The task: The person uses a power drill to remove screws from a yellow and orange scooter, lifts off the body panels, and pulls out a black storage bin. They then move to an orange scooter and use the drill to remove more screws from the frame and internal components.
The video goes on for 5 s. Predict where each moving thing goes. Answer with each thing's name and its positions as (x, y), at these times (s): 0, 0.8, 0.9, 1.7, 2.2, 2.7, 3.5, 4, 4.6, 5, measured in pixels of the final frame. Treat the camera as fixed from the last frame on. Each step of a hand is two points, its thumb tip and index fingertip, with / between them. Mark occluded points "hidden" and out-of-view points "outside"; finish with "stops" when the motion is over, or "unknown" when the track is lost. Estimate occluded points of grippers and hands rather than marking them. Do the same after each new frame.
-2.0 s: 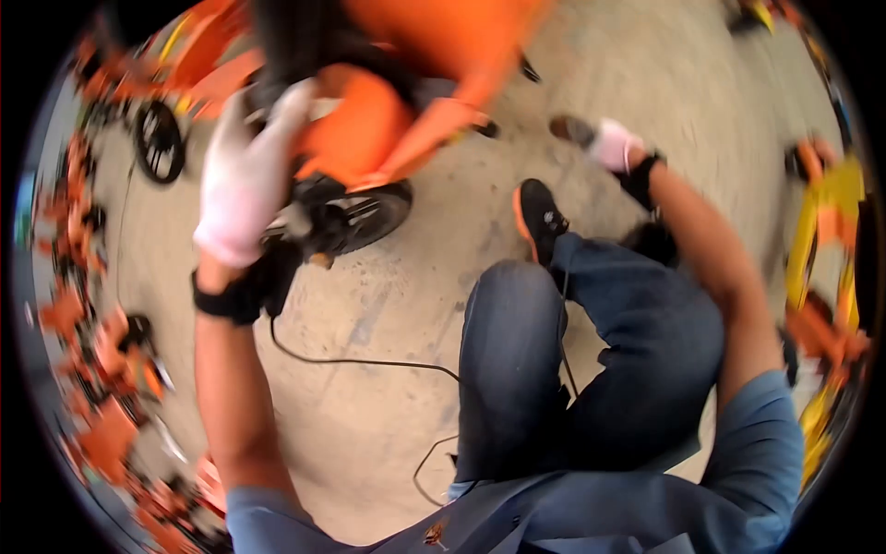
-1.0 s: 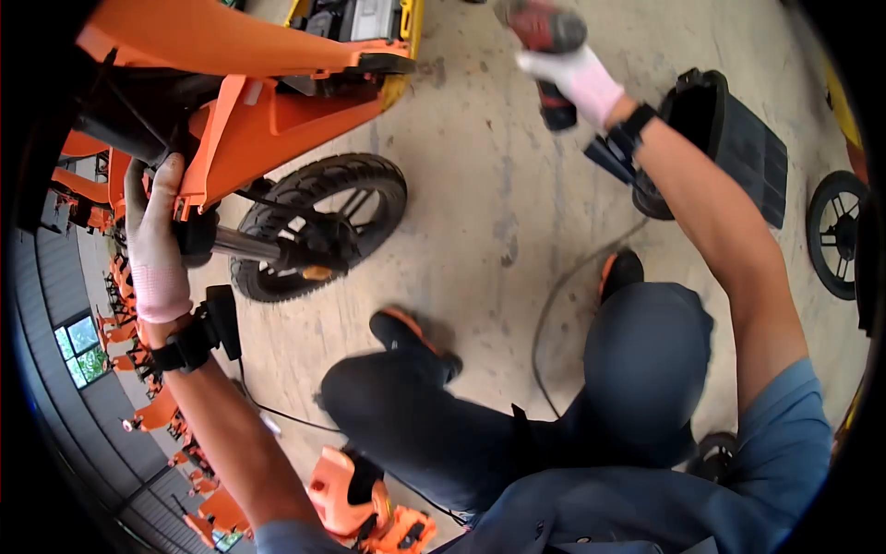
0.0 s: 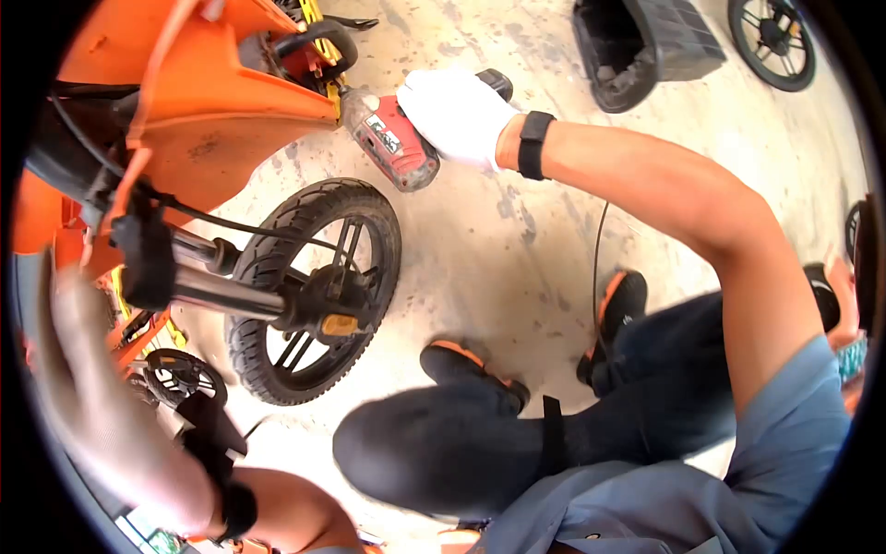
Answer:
red and black cordless drill: (395, 138) (379, 155) (378, 154) (378, 129) (377, 152) (377, 148) (381, 147) (381, 149) (369, 156) (365, 160)
left hand: (88, 244)/(73, 224) (89, 185)/(98, 134) (80, 173)/(95, 140) unknown
right hand: (422, 112)/(422, 109) (389, 168)/(392, 132) (389, 167)/(392, 131) (383, 155)/(380, 129) (389, 143)/(378, 136) (382, 166)/(377, 144) (389, 143)/(378, 139) (383, 154)/(378, 142) (375, 150)/(370, 145) (372, 152)/(367, 148)

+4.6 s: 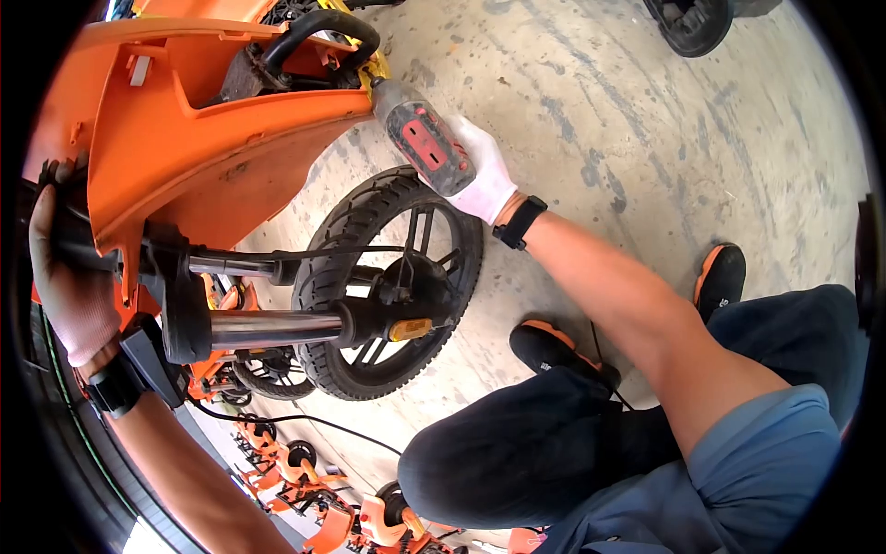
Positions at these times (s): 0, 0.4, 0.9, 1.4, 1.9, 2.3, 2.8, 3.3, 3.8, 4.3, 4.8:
left hand: (49, 202)/(63, 160) (48, 204)/(66, 163) (46, 210)/(59, 170) (46, 211)/(57, 171) (47, 240)/(55, 201) (64, 281)/(38, 238) (73, 326)/(35, 272) (74, 315)/(41, 268) (72, 313)/(46, 270) (68, 298)/(50, 257) (58, 279)/(49, 238)
right hand: (428, 132)/(423, 126) (426, 134)/(421, 130) (418, 147)/(420, 138) (418, 150)/(423, 131) (413, 165)/(426, 132) (410, 167)/(419, 124) (406, 168)/(424, 139) (423, 140)/(417, 127) (394, 165)/(396, 129) (406, 162)/(405, 125) (415, 170)/(426, 132)

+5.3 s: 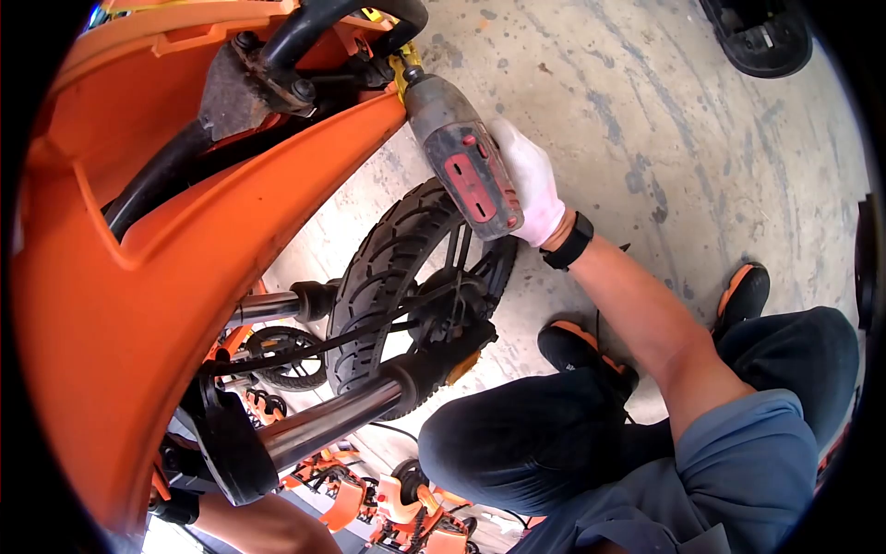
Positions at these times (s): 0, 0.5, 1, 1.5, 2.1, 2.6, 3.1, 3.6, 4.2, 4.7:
red and black cordless drill: (464, 157) (481, 182) (604, 150) outside (830, 160) (844, 216) hidden hidden hidden hidden
right hand: (463, 185)/(478, 136) (485, 215)/(496, 154) (597, 185)/(603, 117) (778, 107)/(728, 54) (834, 218)/(818, 170) (837, 235)/(838, 217) unknown

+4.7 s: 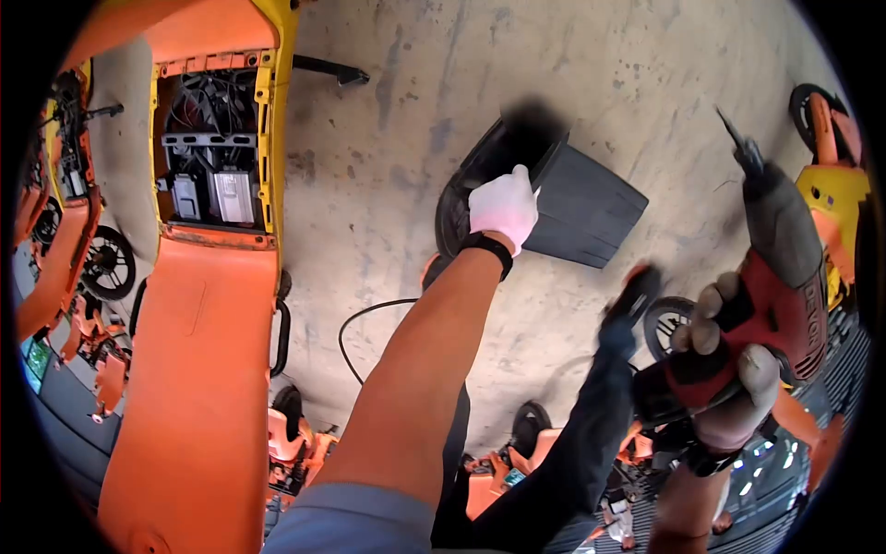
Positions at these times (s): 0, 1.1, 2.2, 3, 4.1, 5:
red and black cordless drill: (768, 291) (206, 90) (232, 459) hidden hidden hidden
black plastic storage bin: (554, 197) (522, 189) stops
left hand: (536, 183)/(517, 184) (344, 141)/(356, 120) unknown
right hand: (747, 352)/(721, 263) (240, 131)/(214, 129) (243, 470)/(128, 454) unknown

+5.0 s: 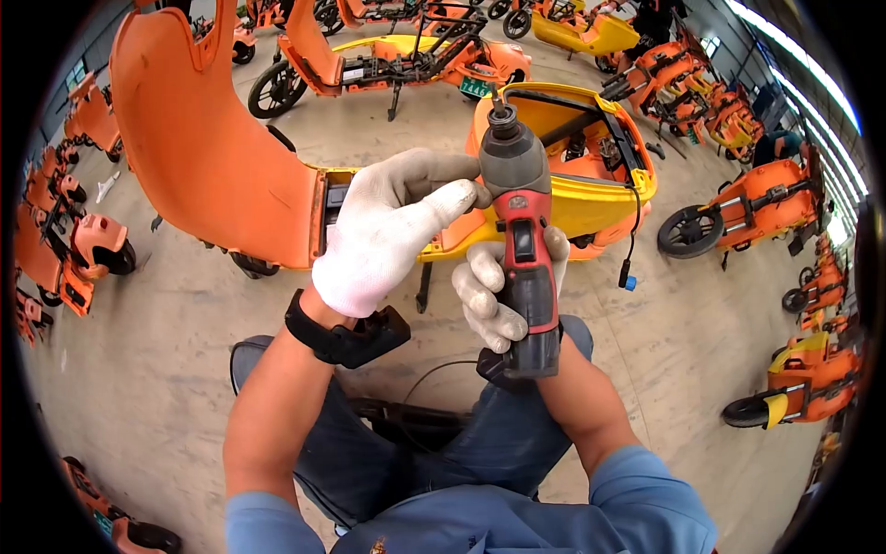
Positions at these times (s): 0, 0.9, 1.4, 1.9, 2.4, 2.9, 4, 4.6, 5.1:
red and black cordless drill: (522, 222) (527, 215) (477, 226) (491, 219) (456, 205) (420, 219) (516, 220) (420, 234) (333, 244)
left hand: (468, 183)/(474, 164) (472, 181)/(484, 152) (412, 212)/(438, 227) (442, 304)/(406, 211) (443, 313)/(448, 279) (446, 286)/(445, 228) (408, 362)/(407, 307) (393, 303)/(393, 302) (350, 289)/(352, 291)
right hand: (565, 221)/(495, 276) (571, 213)/(500, 262) (488, 202)/(451, 206) (478, 210)/(463, 211) (435, 244)/(461, 208) (429, 261)/(462, 200) (490, 226)/(482, 220) (410, 252)/(411, 245) (336, 263)/(334, 255)

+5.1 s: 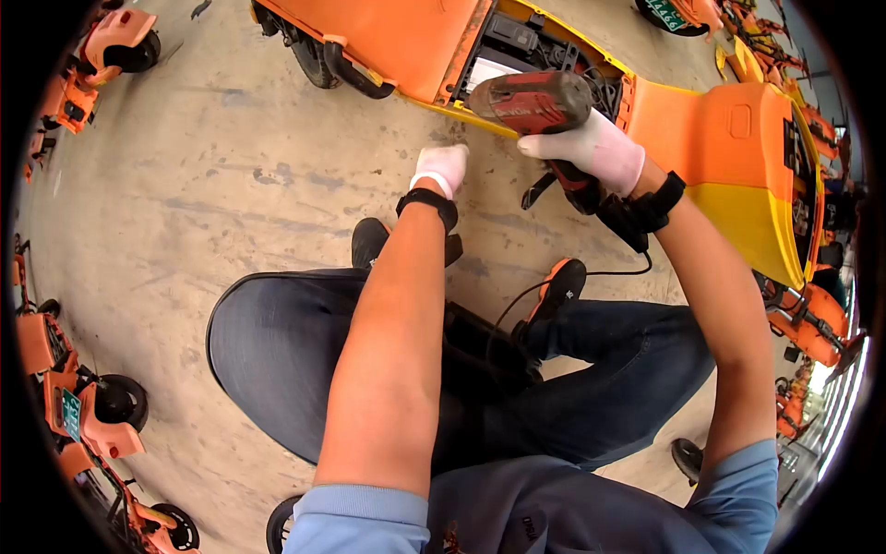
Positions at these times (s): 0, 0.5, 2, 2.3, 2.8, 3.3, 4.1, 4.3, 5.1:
red and black cordless drill: (537, 108) (500, 95) (476, 106) (469, 93) (474, 133) (482, 126) (481, 68) (482, 68) (667, 141)
left hand: (463, 150)/(461, 151) (453, 118)/(449, 112) (526, 172)/(522, 170) (517, 182)/(515, 186) (528, 186)/(530, 190) (523, 190)/(524, 194) (512, 196)/(513, 200) (510, 191)/(511, 194) (439, 110)/(431, 120)
right hand: (533, 141)/(524, 123) (504, 123)/(497, 113) (498, 120)/(493, 98) (489, 120)/(487, 101) (501, 133)/(486, 108) (507, 132)/(493, 104) (499, 96)/(497, 90) (499, 96)/(500, 91) (651, 177)/(640, 147)

